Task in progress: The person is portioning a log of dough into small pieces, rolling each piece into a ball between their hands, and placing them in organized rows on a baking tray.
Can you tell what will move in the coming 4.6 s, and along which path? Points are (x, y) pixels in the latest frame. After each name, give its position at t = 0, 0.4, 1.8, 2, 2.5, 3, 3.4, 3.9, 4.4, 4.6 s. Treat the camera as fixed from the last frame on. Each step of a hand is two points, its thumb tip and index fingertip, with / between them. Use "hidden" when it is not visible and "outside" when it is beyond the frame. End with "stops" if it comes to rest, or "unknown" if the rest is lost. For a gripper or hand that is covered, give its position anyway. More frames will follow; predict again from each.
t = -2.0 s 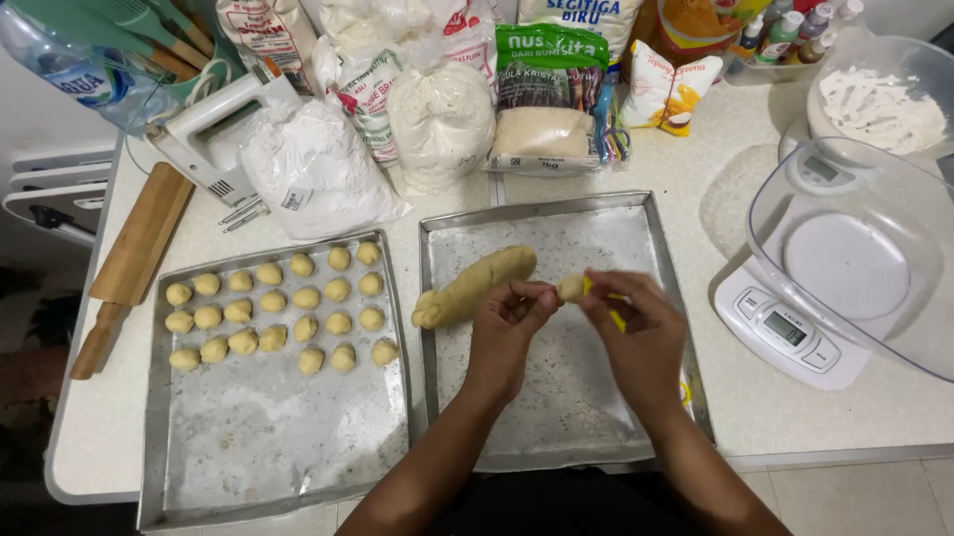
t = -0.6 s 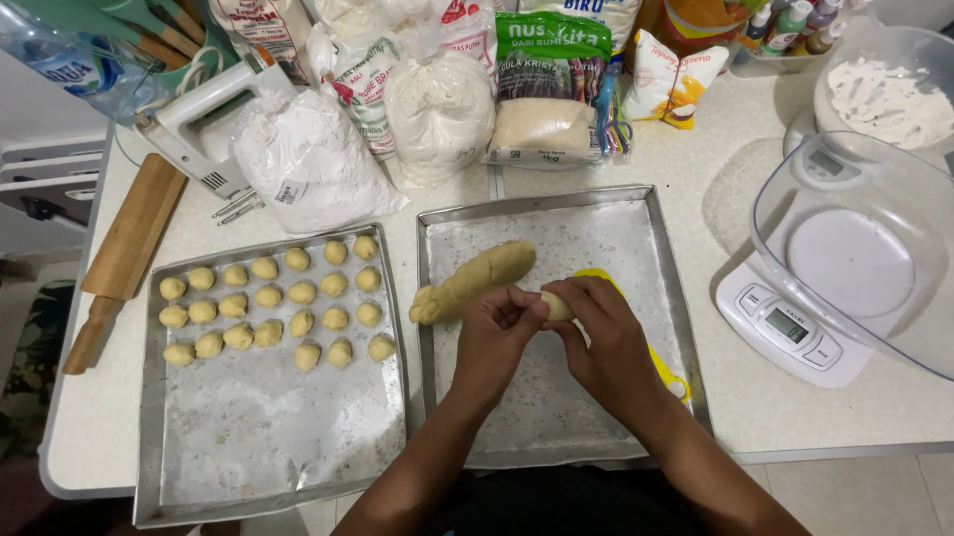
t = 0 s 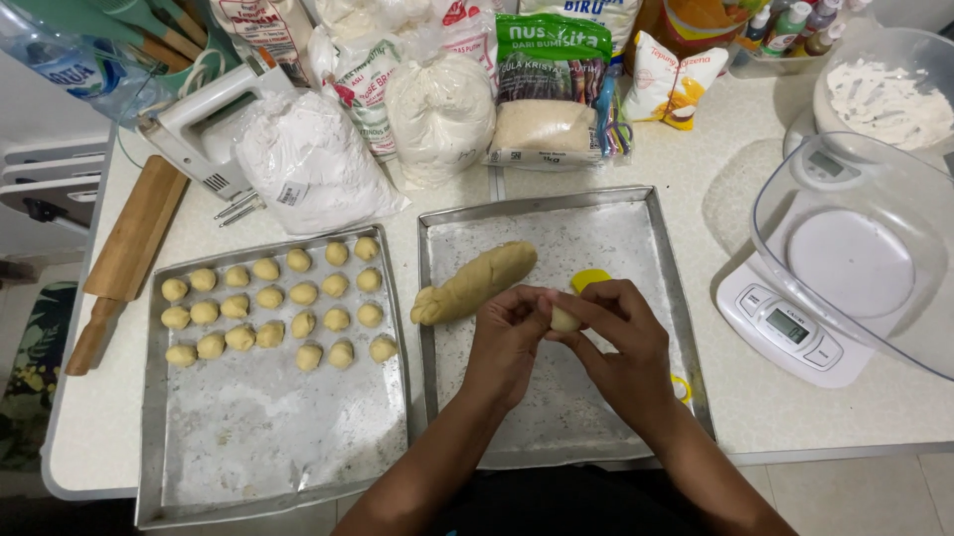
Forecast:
small dough ball: (563, 317) (568, 316) (258, 367) (268, 363) stops
log of dough: (474, 281) (474, 281) (474, 281) (474, 281) (474, 281) (473, 277) (497, 297) (489, 314) stops
yellow plastic spatula: (593, 283) (593, 283) (593, 283) (593, 283) (596, 302) (593, 302) (590, 300) (573, 279) (545, 277) (545, 278)
left hand: (554, 290)/(563, 293) (555, 291)/(570, 293) (252, 367)/(243, 361) (264, 359)/(257, 362) (504, 288)/(487, 240) (509, 275)/(506, 235) (527, 290)/(508, 252) (528, 303)/(504, 260) (518, 286)/(502, 268) (519, 286)/(501, 264)
right hand: (551, 328)/(552, 292) (550, 327)/(559, 286) (539, 318)/(540, 276) (590, 297)/(586, 265) (593, 320)/(608, 281) (593, 317)/(602, 277) (590, 317)/(599, 277) (570, 276)/(577, 255) (543, 270)/(546, 255) (542, 272)/(547, 257)

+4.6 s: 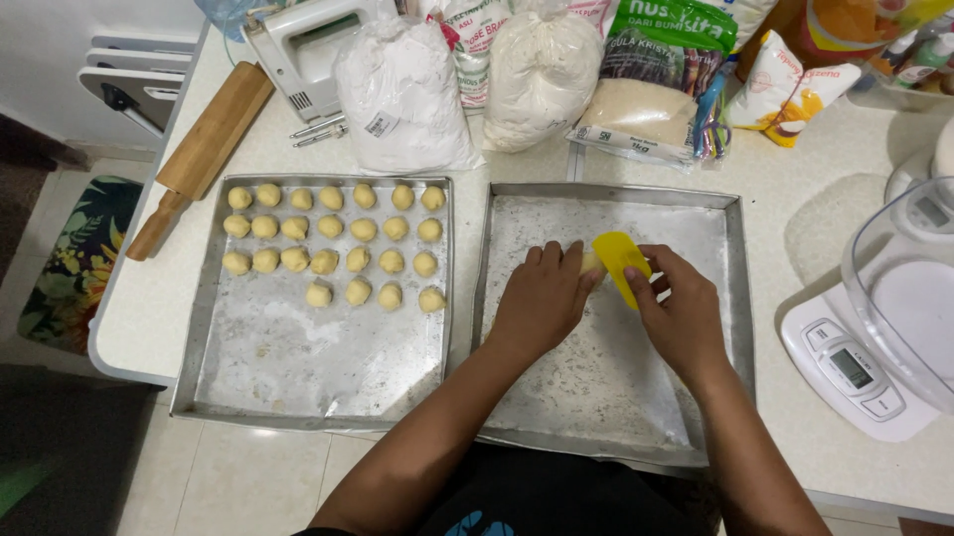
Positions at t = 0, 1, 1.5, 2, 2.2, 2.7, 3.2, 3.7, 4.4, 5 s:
yellow plastic spatula: (626, 271) (651, 268) (647, 239) (621, 250) (611, 247) (583, 221) (610, 267) (578, 221) (603, 274) (607, 278)
left hand: (594, 273)/(575, 248) (487, 203)/(418, 151) (605, 266)/(590, 227) (597, 275)/(589, 259) (593, 276)/(586, 263) (592, 276)/(589, 265) (582, 263)/(576, 258) (589, 268)/(579, 260) (585, 269)/(574, 262) (577, 270)/(572, 259)
right hand: (626, 264)/(630, 250) (645, 267)/(649, 253) (641, 232)/(642, 222) (624, 262)/(623, 253) (622, 266)/(616, 264) (593, 247)/(589, 245) (615, 282)/(608, 277) (589, 244)/(585, 243) (613, 286)/(606, 288) (608, 278)/(603, 274)

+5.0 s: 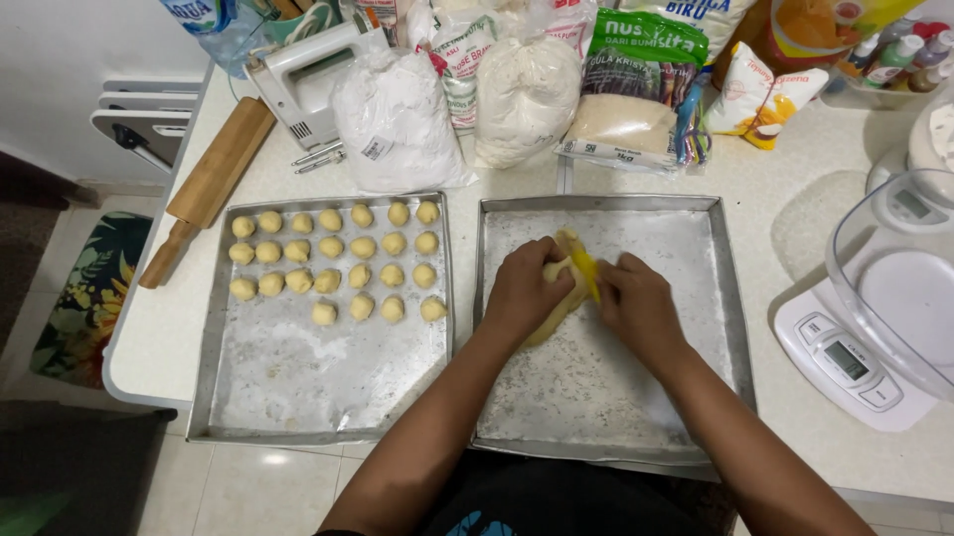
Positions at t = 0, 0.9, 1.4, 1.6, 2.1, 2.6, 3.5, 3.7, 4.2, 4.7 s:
log of dough: (555, 302) (545, 292) (534, 289) (534, 289) (534, 289) (534, 289) (534, 289) (534, 289) (560, 286) (569, 270)
yellow plastic spatula: (589, 277) (666, 303) (666, 303) (666, 303) (661, 285) (616, 290) (627, 319) stops
cut chunk of dough: (566, 241) (579, 235) (606, 276) (602, 283) (610, 301) (600, 302) (603, 301) (615, 287) (931, 293) (921, 297)
left hand: (567, 275)/(562, 265) (546, 271)/(544, 254) (609, 280)/(605, 233) (585, 271)/(599, 260) (592, 317)/(597, 291) (600, 314)/(586, 301) (594, 313)/(594, 299) (611, 299)/(609, 269) (550, 265)/(535, 232) (545, 268)/(538, 243)
right hand: (598, 282)/(594, 279) (579, 241)/(568, 215) (603, 296)/(610, 238) (646, 271)/(659, 251) (653, 287)/(662, 261) (623, 300)/(618, 292) (633, 316)/(636, 298) (643, 290)/(646, 273) (949, 282)/outside (758, 275)/(753, 259)

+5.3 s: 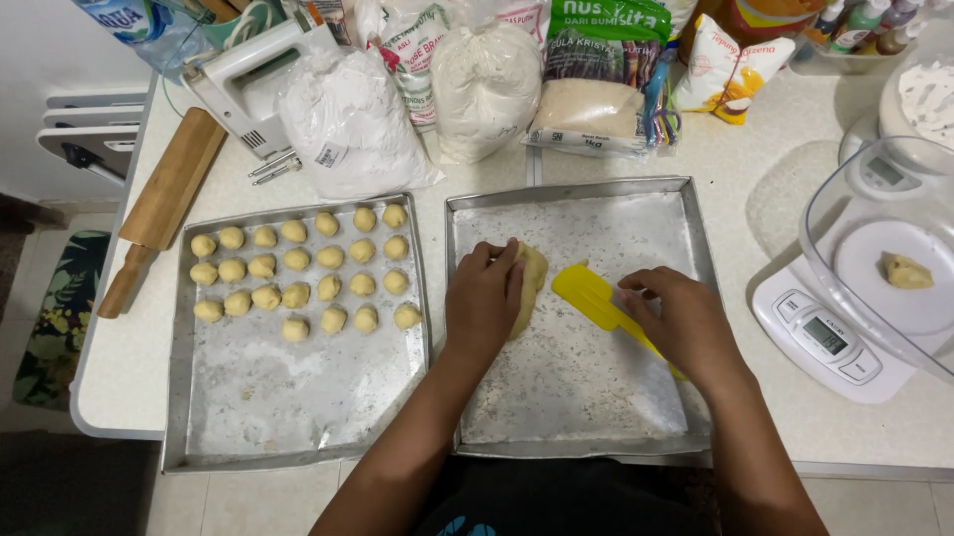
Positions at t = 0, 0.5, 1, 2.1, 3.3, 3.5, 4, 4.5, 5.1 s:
yellow plastic spatula: (608, 311) (608, 311) (608, 311) (593, 297) (565, 271) (563, 265) (609, 325) (618, 328) (618, 328)
cut chunk of dough: (905, 271) (905, 271) (902, 273) hidden hidden hidden (586, 298) (934, 259) (915, 284)
left hand: (518, 263)/(516, 244) (518, 263)/(516, 244) (549, 283)/(515, 242) (552, 339)/(578, 334) (567, 301)/(564, 303) (564, 298)/(566, 296) (584, 311)/(582, 285) (519, 273)/(505, 237) (515, 273)/(506, 243)
right hand: (625, 297)/(621, 288) (621, 298)/(618, 288) (873, 259)/(908, 245) (596, 314)/(601, 275) (578, 286)/(574, 272) (577, 280)/(569, 260) (603, 287)/(607, 267) (947, 244)/(945, 245) (712, 265)/(705, 241)

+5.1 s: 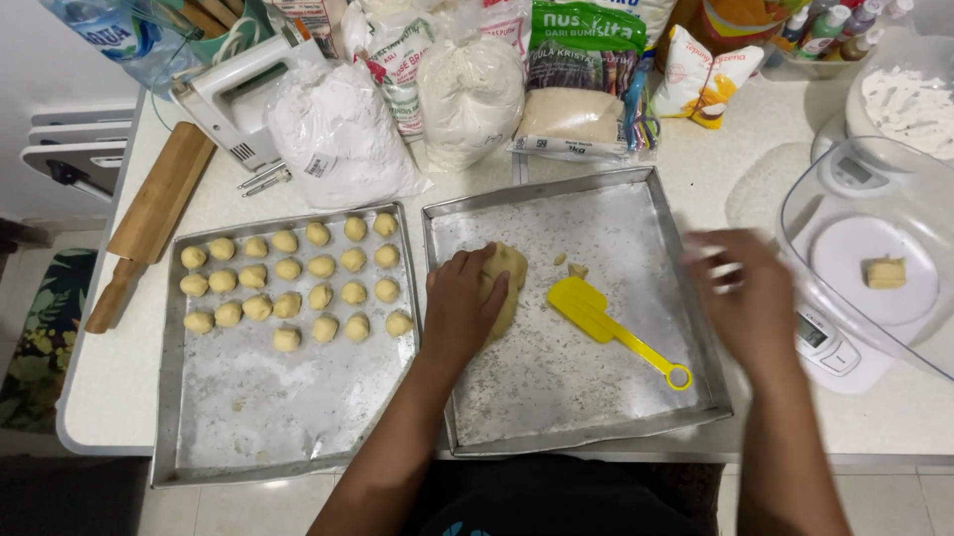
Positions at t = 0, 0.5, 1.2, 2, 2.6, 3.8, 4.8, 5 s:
right hand: (694, 262)/(686, 239) (606, 301)/(601, 283) (610, 298)/(606, 281) (725, 211)/(734, 197) (882, 265)/(900, 266) (603, 306)/(601, 298) (862, 233)/(859, 221) (897, 253)/(896, 272)

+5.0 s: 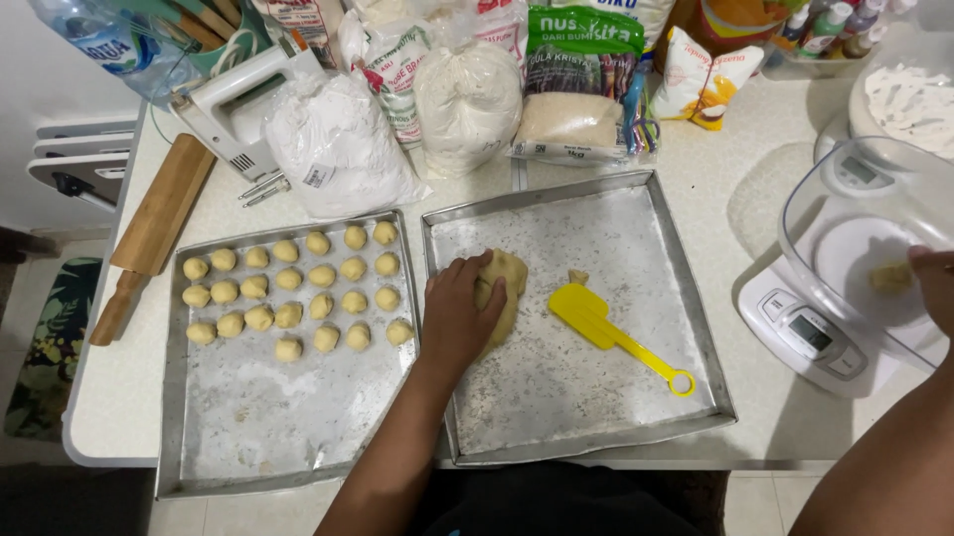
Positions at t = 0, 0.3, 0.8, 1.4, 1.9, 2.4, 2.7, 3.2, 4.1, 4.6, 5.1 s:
cut chunk of dough: (890, 278) (880, 273) (674, 268) (569, 286) (569, 289) (568, 288) (572, 289) (574, 297) (573, 309) (585, 305) (582, 291)
left hand: (499, 283)/(490, 254) (498, 283)/(490, 254) (547, 287)/(536, 253) (573, 293)/(563, 272) (568, 288)/(563, 274) (561, 288)/(560, 269) (564, 290)/(560, 270) (578, 300)/(567, 274) (565, 304)/(567, 288) (586, 305)/(579, 285) (565, 287)/(558, 287)
right hand: (907, 248)/(906, 268) (874, 258)/(905, 261) (663, 261)/(665, 234) (579, 289)/(567, 266) (577, 292)/(574, 288) (585, 289)/(582, 277) (572, 300)/(574, 288) (580, 290)/(580, 267) (563, 324)/(566, 278) (588, 285)/(589, 287) (571, 302)/(588, 259)

